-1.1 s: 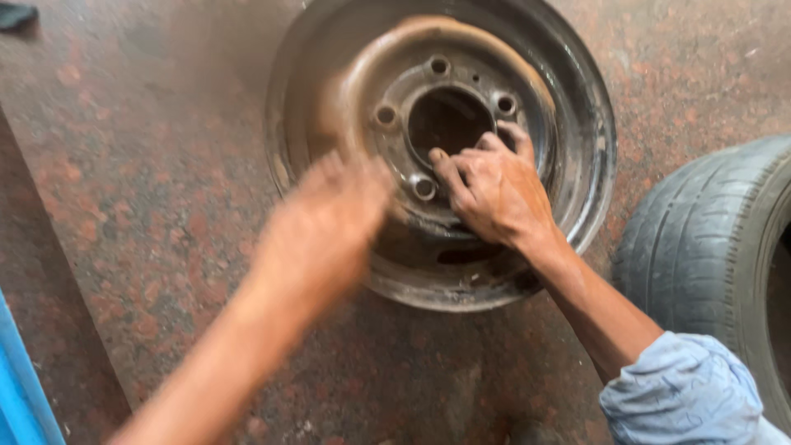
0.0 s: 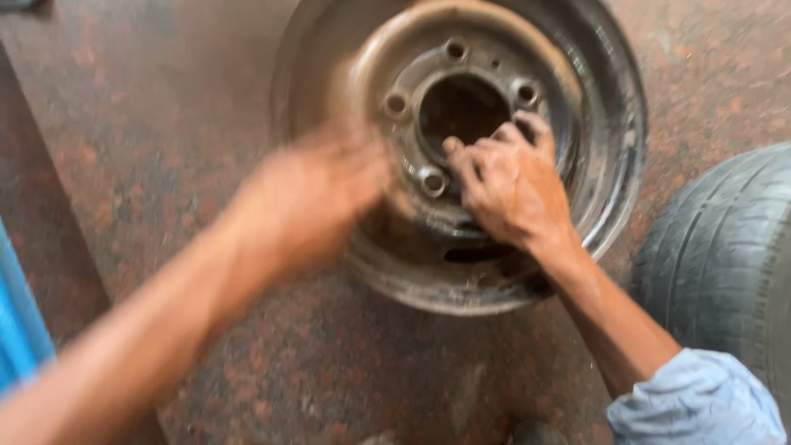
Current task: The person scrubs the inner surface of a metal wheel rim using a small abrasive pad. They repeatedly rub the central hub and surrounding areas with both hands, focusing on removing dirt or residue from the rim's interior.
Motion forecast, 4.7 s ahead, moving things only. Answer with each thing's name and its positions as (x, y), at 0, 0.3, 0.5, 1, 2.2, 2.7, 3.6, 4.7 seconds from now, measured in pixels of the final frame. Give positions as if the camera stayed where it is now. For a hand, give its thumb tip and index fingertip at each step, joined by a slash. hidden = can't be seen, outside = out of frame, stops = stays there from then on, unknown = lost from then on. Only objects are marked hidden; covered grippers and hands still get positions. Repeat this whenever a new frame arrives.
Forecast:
small brown abrasive pad: hidden hidden hidden hidden (484, 248) (397, 219) hidden (365, 207)
left hand: (346, 198)/(392, 172) (341, 218)/(395, 181) (330, 193)/(392, 158) (355, 205)/(391, 169) (462, 222)/(437, 194) (273, 125)/(248, 111) (289, 108)/(275, 98) (279, 104)/(276, 97)
right hand: (453, 148)/(464, 178) (448, 156)/(461, 182) (451, 182)/(459, 198) (464, 163)/(466, 176) (483, 238)/(484, 225) (417, 247)/(393, 197) (382, 200)/(368, 142) (405, 251)/(364, 211)

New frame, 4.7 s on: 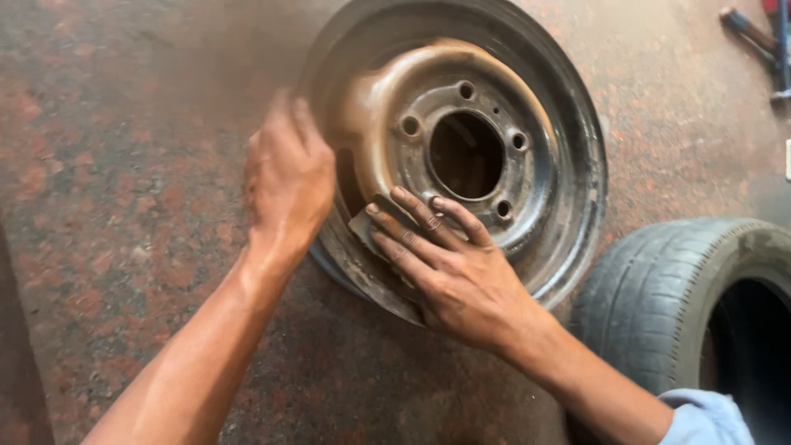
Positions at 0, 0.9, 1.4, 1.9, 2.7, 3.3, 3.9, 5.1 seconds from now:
rusty steel wheel rim: (457, 158) (469, 158) (471, 151) (467, 156) (470, 161) (465, 169) (459, 165) (462, 161)
small brown abrasive pad: (376, 225) (369, 95) (408, 185) (401, 214) (402, 209) (375, 186) (363, 165) (368, 180)
left hand: (303, 101)/(292, 91) (294, 96)/(323, 127) (298, 96)/(306, 97) (291, 119)/(312, 126) (291, 101)/(322, 120) (291, 108)/(318, 137) (286, 111)/(312, 137) (285, 106)/(310, 127)
right hand: (410, 276)/(374, 229) (394, 124)/(373, 98) (418, 195)/(429, 171) (376, 209)/(396, 210) (386, 211)/(403, 200) (353, 184)/(375, 166) (352, 176)/(383, 148) (351, 191)/(376, 172)

